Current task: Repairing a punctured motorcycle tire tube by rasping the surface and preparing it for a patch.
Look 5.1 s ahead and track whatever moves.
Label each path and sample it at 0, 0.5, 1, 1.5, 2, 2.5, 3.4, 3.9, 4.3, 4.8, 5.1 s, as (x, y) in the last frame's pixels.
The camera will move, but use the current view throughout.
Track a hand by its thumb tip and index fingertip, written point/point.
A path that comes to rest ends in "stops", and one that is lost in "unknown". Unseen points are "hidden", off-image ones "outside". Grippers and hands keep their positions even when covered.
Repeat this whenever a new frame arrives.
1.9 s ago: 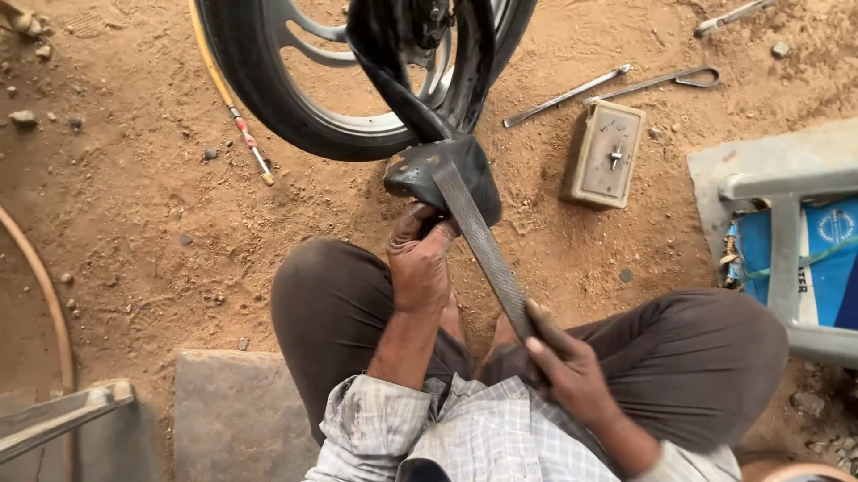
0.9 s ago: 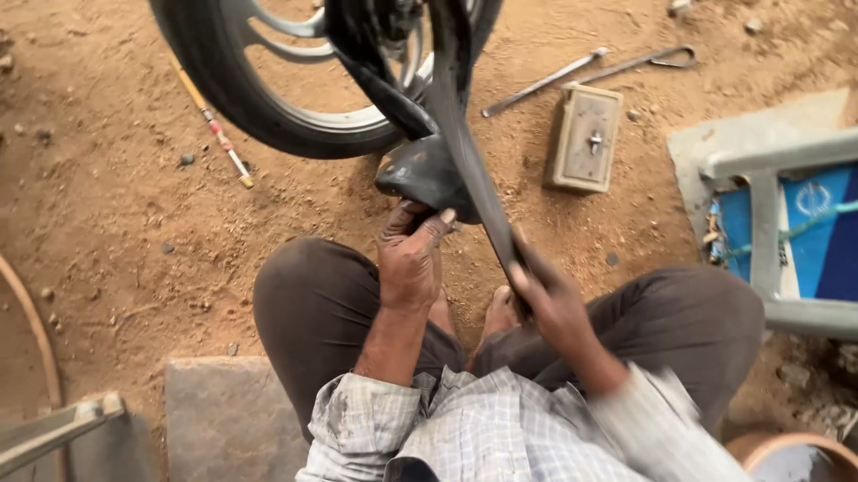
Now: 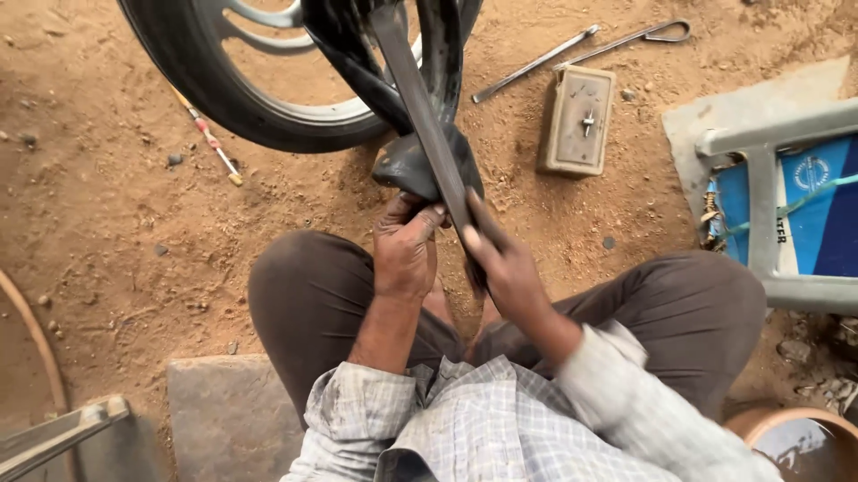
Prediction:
flat metal rasp file: (433, 141) (455, 196) (471, 231) (480, 235) (481, 203) (470, 158) (457, 186) (473, 235) (475, 178) (459, 97) (463, 222)
right hand: (472, 242)/(474, 203) (485, 267)/(489, 232) (502, 297)/(501, 262) (515, 294)/(511, 257) (514, 275)/(509, 238) (504, 245)/(506, 205) (487, 265)/(488, 229) (501, 298)/(500, 264) (501, 256)/(502, 216) (485, 217)/(487, 180) (491, 283)/(490, 247)

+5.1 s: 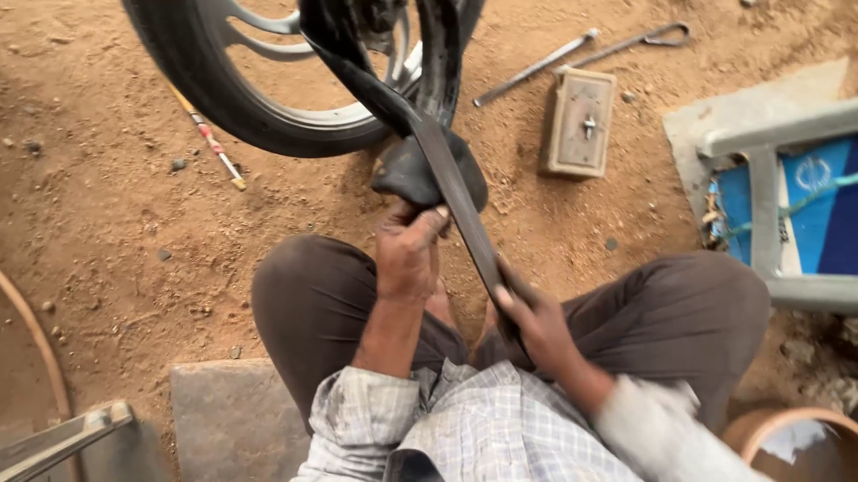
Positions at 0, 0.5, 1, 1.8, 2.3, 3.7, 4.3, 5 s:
flat metal rasp file: (471, 229) (496, 106) (478, 102) (474, 95) (490, 230) (468, 106) (478, 120) (495, 213)
left hand: (440, 211)/(439, 199) (447, 222)/(440, 207) (401, 191)/(422, 188) (460, 219)/(437, 179) (456, 213)/(452, 193) stops
right hand: (500, 289)/(498, 253) (463, 150)/(464, 140) (461, 159)/(472, 165) (471, 166)/(484, 158) (513, 287)/(517, 250) (496, 209)/(498, 175) (506, 222)/(508, 186) (528, 278)/(526, 239)

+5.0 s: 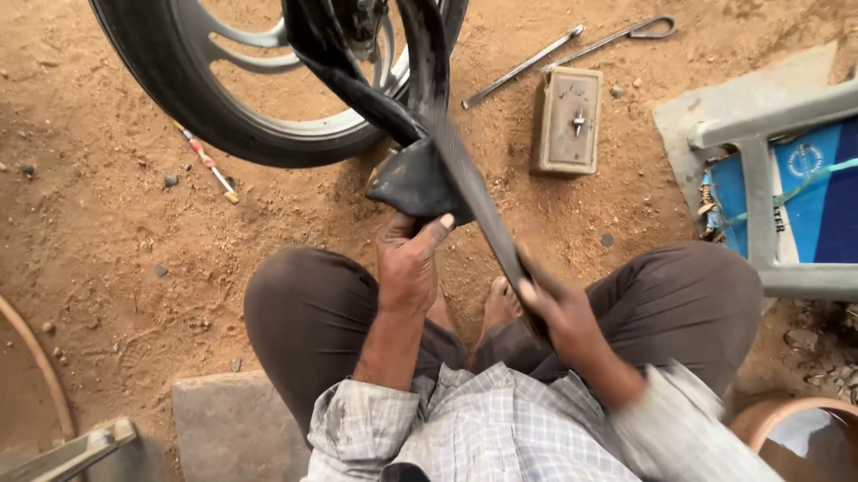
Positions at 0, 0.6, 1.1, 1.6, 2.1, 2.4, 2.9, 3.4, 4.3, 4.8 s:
flat metal rasp file: (485, 218) (482, 216) (456, 134) (457, 177) (486, 253) (439, 122) (449, 138) (460, 191) (483, 196) (470, 132)
right hand: (519, 282)/(517, 243) (512, 276)/(511, 241) (486, 222)/(485, 182) (490, 246)/(487, 210) (525, 318)/(520, 282) (475, 221)/(477, 184) (482, 245)/(485, 209) (495, 273)/(496, 237) (509, 266)/(508, 229) (497, 230)/(500, 194)

